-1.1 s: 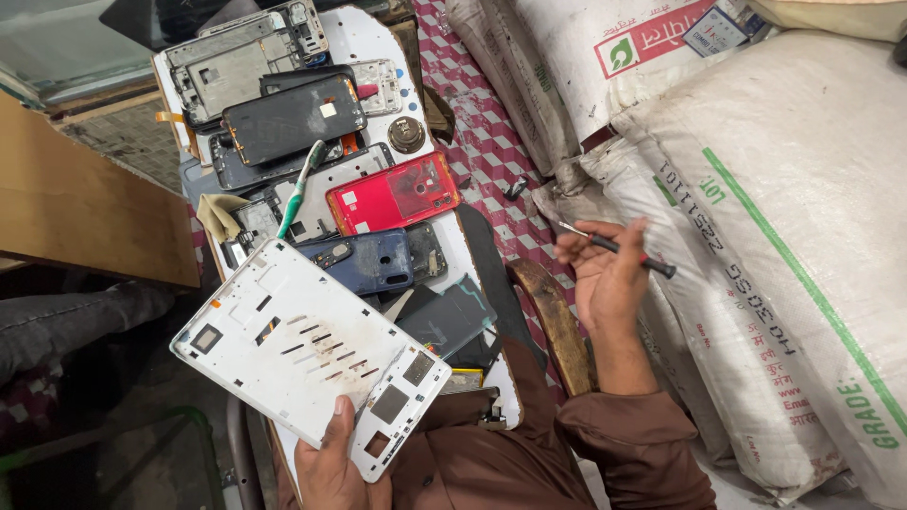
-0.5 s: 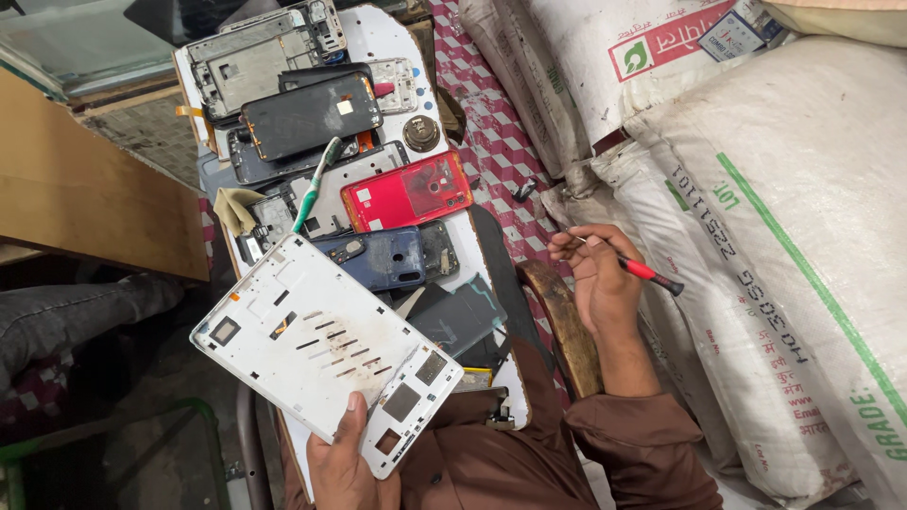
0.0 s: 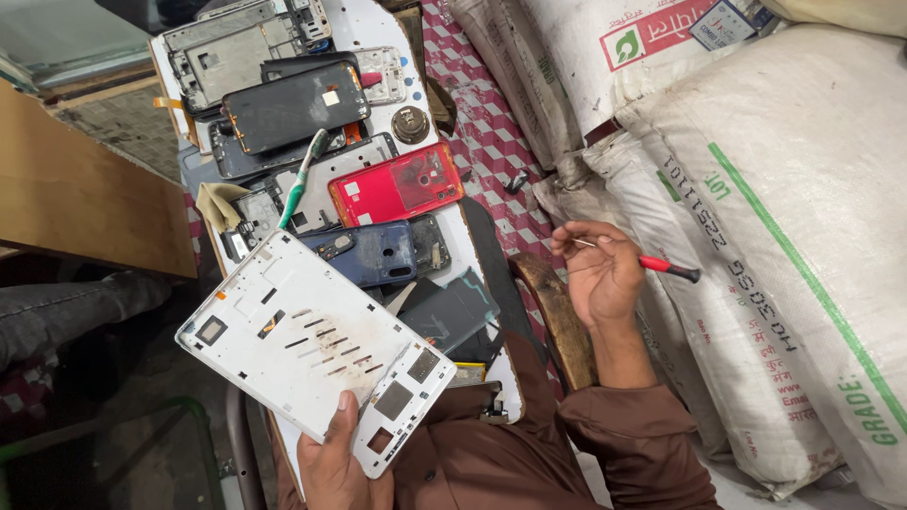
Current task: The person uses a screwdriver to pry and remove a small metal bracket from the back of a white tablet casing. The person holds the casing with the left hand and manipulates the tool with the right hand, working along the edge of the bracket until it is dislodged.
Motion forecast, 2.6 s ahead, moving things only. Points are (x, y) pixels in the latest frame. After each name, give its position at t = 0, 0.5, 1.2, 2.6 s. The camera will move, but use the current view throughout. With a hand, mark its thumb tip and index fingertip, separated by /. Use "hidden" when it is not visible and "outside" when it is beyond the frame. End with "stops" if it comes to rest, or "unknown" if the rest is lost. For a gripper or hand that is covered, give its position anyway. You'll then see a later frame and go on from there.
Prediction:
white tablet casing: (315, 347) (314, 349) (325, 356) (333, 356)
red and black screwdriver: (639, 259) (613, 262) (567, 267) (616, 336)
left hand: (347, 396)/(344, 367) (345, 398)/(341, 364) (351, 414)/(368, 386) (378, 420)/(386, 382)
right hand: (609, 239)/(576, 226) (603, 229)/(581, 202) (560, 243)/(556, 229) (572, 301)/(568, 305)

